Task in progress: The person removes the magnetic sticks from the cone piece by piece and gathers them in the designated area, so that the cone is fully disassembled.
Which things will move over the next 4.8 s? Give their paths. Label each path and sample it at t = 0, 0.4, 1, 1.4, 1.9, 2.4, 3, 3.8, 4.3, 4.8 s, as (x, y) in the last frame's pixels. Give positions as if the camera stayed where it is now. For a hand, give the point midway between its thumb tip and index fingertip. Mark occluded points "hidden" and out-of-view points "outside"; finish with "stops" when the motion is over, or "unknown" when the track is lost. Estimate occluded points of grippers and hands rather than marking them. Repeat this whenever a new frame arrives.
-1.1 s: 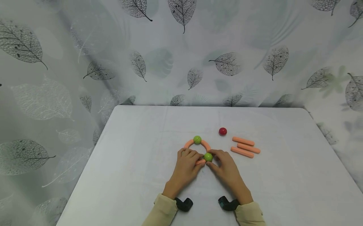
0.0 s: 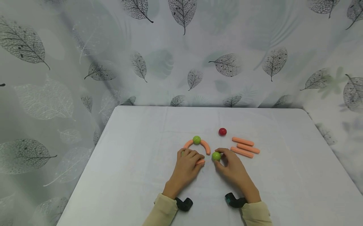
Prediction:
green ball: (216, 156) (222, 155) stops
green ball: (196, 140) (196, 140) (196, 140) (196, 142) (192, 147) (188, 151) stops
green ball: hidden hidden hidden (182, 154) hidden hidden (180, 173) stops
curved orange stick: (206, 146) (206, 146) (206, 146) (205, 148) (202, 152) (198, 155) (198, 157) (197, 157) (199, 143) (198, 141)
curved orange stick: (200, 162) (200, 162) (200, 162) (195, 164) (195, 170) (193, 176) stops
curved orange stick: (188, 144) (188, 144) (188, 144) (188, 144) (185, 151) (183, 156) (181, 157) stops
left hand: (206, 161) (205, 162) (196, 153) (188, 149) stops
right hand: (217, 157) (223, 155) (223, 155) (221, 151) (212, 149) (197, 151) (196, 155) (196, 155) (197, 142) (197, 140)

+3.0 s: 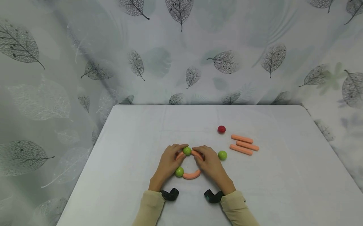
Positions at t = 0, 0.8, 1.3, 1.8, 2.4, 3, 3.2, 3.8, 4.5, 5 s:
green ball: (222, 155) (222, 155) (222, 155) (222, 155) (222, 155) (222, 154) (219, 150) (208, 138) stops
curved orange stick: (197, 155) (196, 155) (198, 142) stops
left hand: (188, 151) (186, 150) (186, 150) (186, 150) (185, 150) (188, 169) (189, 171) (187, 173) stops
right hand: (195, 153) (195, 154) (196, 140) (196, 138) (207, 145) (219, 154) (216, 150) (207, 138) (209, 137) (204, 151)

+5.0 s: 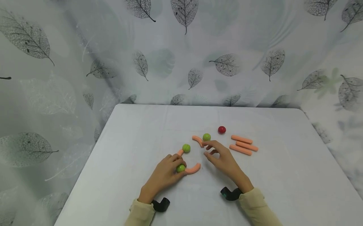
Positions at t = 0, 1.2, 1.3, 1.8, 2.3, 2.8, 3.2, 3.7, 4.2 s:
green ball: (186, 148) (186, 148) (186, 148) (186, 148) (186, 148) (188, 150) (190, 150) (191, 153) (190, 157)
green ball: (181, 168) (180, 167) (180, 168) (180, 167) (180, 168) (180, 169) (178, 167) (172, 163) (171, 161)
curved orange stick: (193, 169) (192, 170) (192, 170) (196, 166) (210, 156) (212, 154) stops
left hand: (188, 171) (187, 169) (187, 169) (186, 169) (186, 170) (187, 170) (183, 168) (178, 160) (179, 157)
right hand: (205, 149) (194, 170) (194, 170) (198, 166) (212, 156) (214, 153) (212, 151) (194, 153) (188, 157)

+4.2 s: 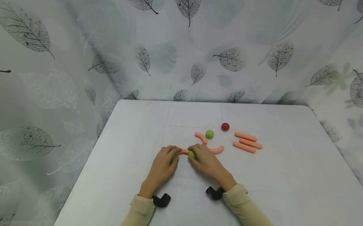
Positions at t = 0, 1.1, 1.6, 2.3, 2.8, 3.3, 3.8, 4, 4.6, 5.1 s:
green ball: (192, 154) (195, 150) (210, 129) (213, 125) stops
curved orange stick: (183, 151) (184, 151) (184, 152) (182, 152) (182, 153) (183, 153) (185, 153) (185, 154) (187, 157) (187, 159)
right hand: (190, 154) (192, 150) (209, 129) (213, 126) (213, 127) (210, 127) (191, 150) (186, 155) (185, 157) (185, 159)

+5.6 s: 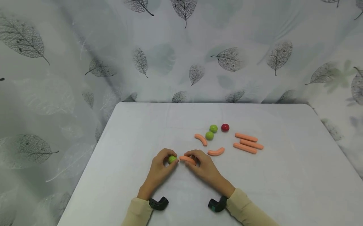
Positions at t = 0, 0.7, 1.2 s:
green ball: (172, 160) (173, 153) (182, 147)
left hand: (179, 159) (179, 153) (188, 148)
right hand: (186, 161) (189, 161) (210, 171)

